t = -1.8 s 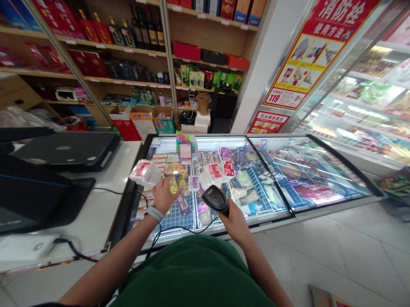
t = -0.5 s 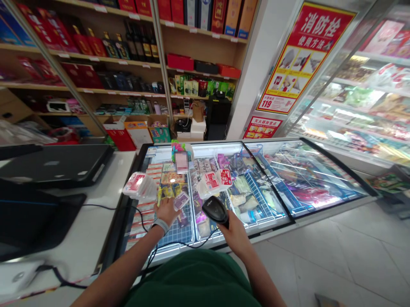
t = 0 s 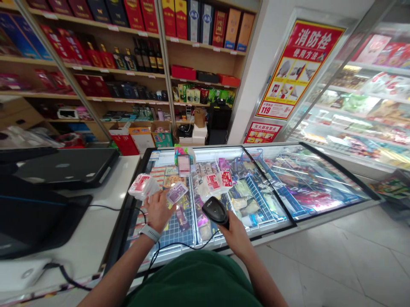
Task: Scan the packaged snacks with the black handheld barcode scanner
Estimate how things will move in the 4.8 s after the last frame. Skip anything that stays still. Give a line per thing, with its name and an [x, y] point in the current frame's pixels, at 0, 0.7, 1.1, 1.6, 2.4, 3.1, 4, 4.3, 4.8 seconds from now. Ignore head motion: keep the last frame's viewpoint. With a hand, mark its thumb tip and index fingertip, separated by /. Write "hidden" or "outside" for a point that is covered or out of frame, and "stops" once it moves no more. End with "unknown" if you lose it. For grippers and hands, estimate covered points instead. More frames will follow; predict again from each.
black handheld barcode scanner: [216, 211] [209, 211] [208, 211] [208, 211] [210, 210] [209, 209] [228, 214] [235, 213] [234, 212]
purple-label snack packet: [177, 193] [173, 190] [174, 189] [174, 189] [138, 181] [138, 183] [141, 183] stops
left hand: [173, 202]/[168, 191] [169, 200]/[163, 186] [170, 199]/[164, 186] [171, 198]/[165, 185] [143, 189]/[128, 184] [144, 189]/[127, 184] [215, 187]/[208, 194] [218, 188]/[210, 193] [206, 189]/[202, 192]
right hand: [221, 224]/[221, 218] [215, 225]/[214, 219] [214, 225]/[214, 218] [214, 223]/[213, 216] [215, 223]/[215, 218] [215, 221]/[215, 216] [231, 226]/[232, 219] [237, 226]/[238, 219] [237, 225]/[238, 217]

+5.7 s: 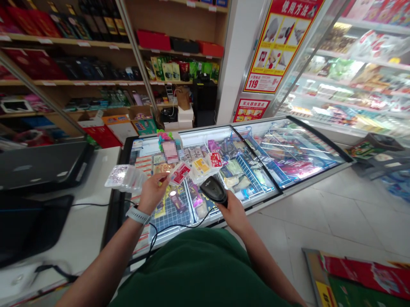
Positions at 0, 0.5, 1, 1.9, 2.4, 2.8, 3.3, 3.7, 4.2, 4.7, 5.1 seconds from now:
black handheld barcode scanner: [214, 190] [210, 192] [209, 191] [209, 192] [209, 192] [210, 192] [222, 193] [229, 192] [228, 192] [212, 191] [206, 193]
red-label snack packet: [181, 173] [181, 174] [181, 174] [165, 183] [157, 183] [158, 183] [160, 183] [160, 183] [160, 183] [160, 183] hidden
yellow-label snack packet: [201, 165] [201, 165] [201, 165] [201, 165] [201, 165] [201, 165] [201, 165] [204, 165] [197, 170] [183, 176] [180, 178]
left hand: [170, 178]/[170, 176] [170, 179]/[169, 176] [171, 179]/[170, 177] [160, 187]/[161, 189] [157, 183]/[156, 183] unknown
right hand: [219, 202]/[219, 198] [215, 203]/[216, 199] [215, 203]/[216, 198] [214, 203]/[215, 199] [214, 203]/[215, 200] [215, 204]/[216, 199] [226, 204]/[227, 198] [233, 204]/[234, 198] [231, 203]/[232, 198] [217, 203]/[218, 199] [212, 204]/[213, 199]

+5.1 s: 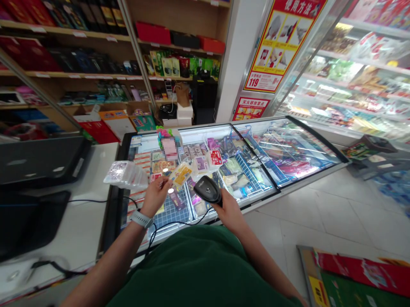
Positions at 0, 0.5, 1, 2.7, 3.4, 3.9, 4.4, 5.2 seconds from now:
black handheld barcode scanner: [208, 190] [207, 191] [207, 190] [205, 191] [227, 189] [234, 191] [228, 187] [194, 185]
yellow-label snack packet: [181, 175] [181, 175] [182, 175] [156, 178] stops
purple-label snack packet: [201, 164] [201, 164] [201, 164] [201, 164] [201, 164] [201, 163] [185, 169] [163, 176]
left hand: [172, 182]/[172, 184] [172, 182]/[172, 185] [173, 182]/[172, 183] [153, 183]/[152, 184] [197, 167]/[192, 171] [204, 158]/[200, 159] [179, 164]/[178, 166] [160, 185]/[158, 187]
right hand: [213, 201]/[214, 196] [213, 202]/[213, 196] [213, 202]/[213, 195] [213, 201]/[212, 197] [230, 199]/[231, 195] [236, 201]/[237, 198] [230, 198]/[232, 195] [201, 196]/[201, 190]

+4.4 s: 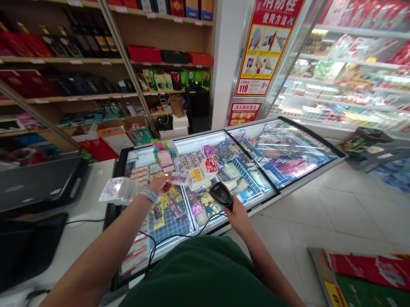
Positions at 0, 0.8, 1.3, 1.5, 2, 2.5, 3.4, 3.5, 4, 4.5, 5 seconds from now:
black handheld barcode scanner: [222, 194] [186, 196] [183, 198] [184, 198] [184, 198] [184, 198] [190, 199] [190, 200] [202, 197] [221, 192] [223, 193]
purple-label snack packet: [180, 179] [157, 189] [157, 188] [157, 188] [157, 188] [157, 188] [151, 193] stops
left hand: [173, 175]/[172, 178] [154, 199]/[152, 201] [154, 197]/[152, 199] [154, 197]/[152, 199] [155, 197]/[152, 199] [155, 197]/[154, 198] [145, 196]/[146, 197] unknown
right hand: [225, 206]/[226, 202] [194, 206]/[194, 200] [192, 208]/[191, 202] [192, 208]/[191, 202] [192, 208]/[192, 202] [193, 208]/[192, 203] [197, 209]/[197, 204] [198, 209]/[197, 204] [208, 207]/[208, 202] [224, 203]/[225, 200] [226, 203]/[227, 198]

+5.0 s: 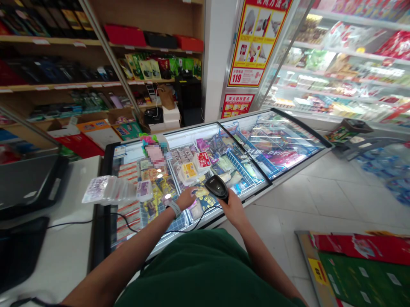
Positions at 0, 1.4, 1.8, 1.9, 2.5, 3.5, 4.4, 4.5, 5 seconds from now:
black handheld barcode scanner: [217, 188] [238, 189] [236, 189] [234, 189] [222, 185] [195, 196] [188, 198] stops
yellow-label snack packet: [189, 170] hidden hidden [176, 175] [175, 175] hidden [157, 183] stops
red-and-white snack packet: [204, 159] hidden hidden [190, 163] stops
right hand: [220, 198]/[221, 193] [237, 196]/[239, 192] [236, 198]/[237, 194] [234, 198]/[236, 194] [223, 195]/[224, 188] [202, 207]/[202, 202] [197, 209]/[196, 205] stops

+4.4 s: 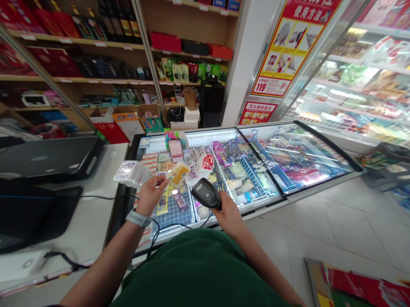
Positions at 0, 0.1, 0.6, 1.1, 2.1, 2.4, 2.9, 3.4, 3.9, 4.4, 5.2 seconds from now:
black handheld barcode scanner: [206, 194] [207, 194] [206, 193] [208, 192] [211, 193] [215, 193] [222, 193] [220, 193] [213, 191] [207, 192] [207, 192]
yellow-label snack packet: [179, 174] [180, 174] [180, 174] [163, 174] [160, 176] stops
purple-label snack packet: [192, 173] [192, 173] [192, 173] [192, 173] [192, 173] [192, 173] [193, 173] [188, 175] [179, 173] [182, 174] [182, 175]
left hand: [170, 181]/[168, 180] [170, 181]/[168, 180] [171, 180]/[168, 180] [161, 180]/[159, 185] [163, 183]/[163, 187] [187, 182]/[184, 186] [192, 180]/[188, 185] [185, 181]/[182, 186] [173, 181]/[171, 182] stops
right hand: [213, 205]/[213, 201] [214, 205]/[213, 202] [214, 205]/[213, 201] [214, 204]/[214, 199] [217, 204]/[217, 200] [220, 204]/[221, 199] [227, 205]/[228, 202] [225, 204]/[226, 201] [219, 202]/[220, 200] [213, 204]/[215, 199] [214, 204]/[214, 200]

